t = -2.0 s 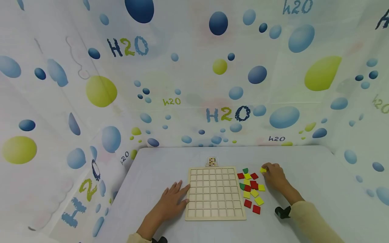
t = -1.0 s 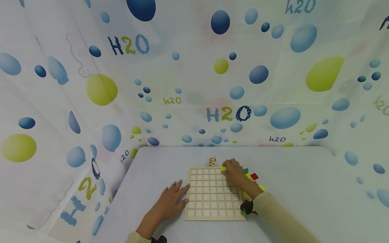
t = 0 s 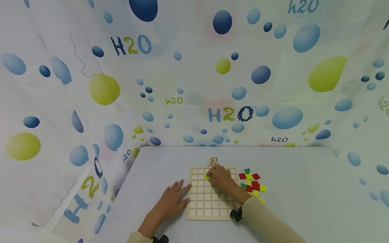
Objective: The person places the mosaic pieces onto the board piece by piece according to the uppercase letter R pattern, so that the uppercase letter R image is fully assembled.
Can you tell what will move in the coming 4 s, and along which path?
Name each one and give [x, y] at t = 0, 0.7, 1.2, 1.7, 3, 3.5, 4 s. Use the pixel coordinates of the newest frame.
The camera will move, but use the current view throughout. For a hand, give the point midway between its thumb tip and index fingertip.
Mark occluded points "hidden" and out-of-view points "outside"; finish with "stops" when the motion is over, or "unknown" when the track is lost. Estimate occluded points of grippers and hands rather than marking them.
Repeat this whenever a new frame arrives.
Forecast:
red square tile: [256, 177] [256, 177] [260, 174] [257, 170] [220, 173] [214, 176] [214, 177]
right hand: [204, 178] [252, 176] [253, 176] [251, 171] [213, 174] [208, 177] [210, 177]

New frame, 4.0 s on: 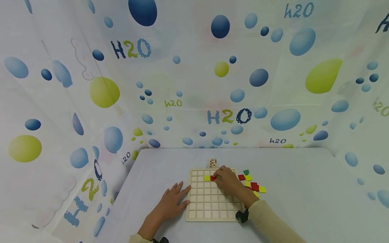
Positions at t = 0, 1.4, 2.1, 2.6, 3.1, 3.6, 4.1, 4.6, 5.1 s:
yellow square tile: [248, 178] [252, 174] [258, 174] [255, 173] [249, 168] [228, 171] [220, 177] stops
right hand: [210, 179] [246, 175] [254, 176] [250, 175] [243, 169] [222, 172] [214, 176] [220, 175] [240, 166]

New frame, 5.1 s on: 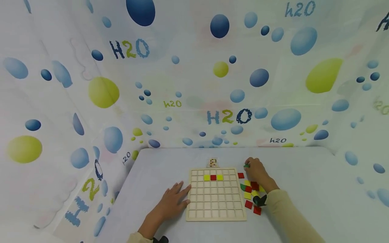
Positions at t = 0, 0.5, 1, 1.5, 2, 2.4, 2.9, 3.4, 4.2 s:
green quarter-circle tile: [247, 165] [242, 164] [247, 168] [232, 172] [225, 177] stops
right hand: [240, 166] [235, 166] [239, 168] [225, 174] [220, 179] [221, 178] [236, 174] [235, 177] [231, 173]

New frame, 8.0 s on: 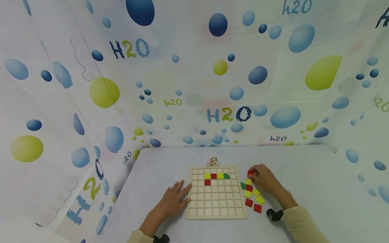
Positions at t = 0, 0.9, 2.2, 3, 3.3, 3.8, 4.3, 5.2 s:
red square tile: [251, 172] [229, 181] stops
yellow square tile: [263, 186] [263, 186] [264, 186] [262, 187] [258, 183] [225, 184] [208, 188] [207, 189]
right hand: [244, 175] [222, 182] [257, 188] [256, 188] [252, 184] [218, 185] [203, 191] [202, 191]

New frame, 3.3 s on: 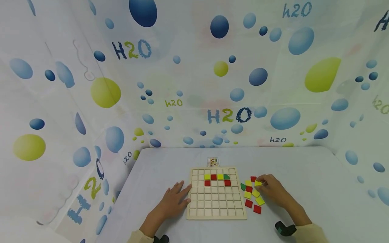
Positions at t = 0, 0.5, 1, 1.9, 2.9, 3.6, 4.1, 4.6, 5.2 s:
red square tile: [253, 179] [253, 179] [253, 179] [253, 179] [254, 179] [252, 176] [245, 172] [231, 174] [216, 186]
yellow square tile: [258, 184] [225, 185] [208, 189] stops
right hand: [251, 185] [218, 186] [203, 191] [202, 192] [246, 176] [246, 179] [239, 174] [225, 176] [209, 187]

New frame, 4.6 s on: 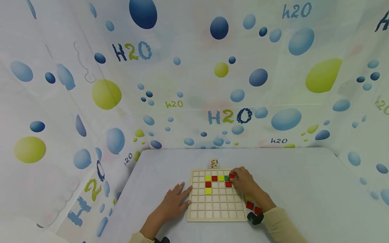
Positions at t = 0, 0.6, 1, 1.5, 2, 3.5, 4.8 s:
red square tile: [232, 175] [217, 188] [215, 191] stops
yellow square tile: [248, 184] [248, 184] [248, 184] [248, 184] [247, 183] [246, 179] [222, 191]
right hand: [225, 177] [210, 189] [209, 193] [215, 189] [242, 181] [240, 179] [216, 193]

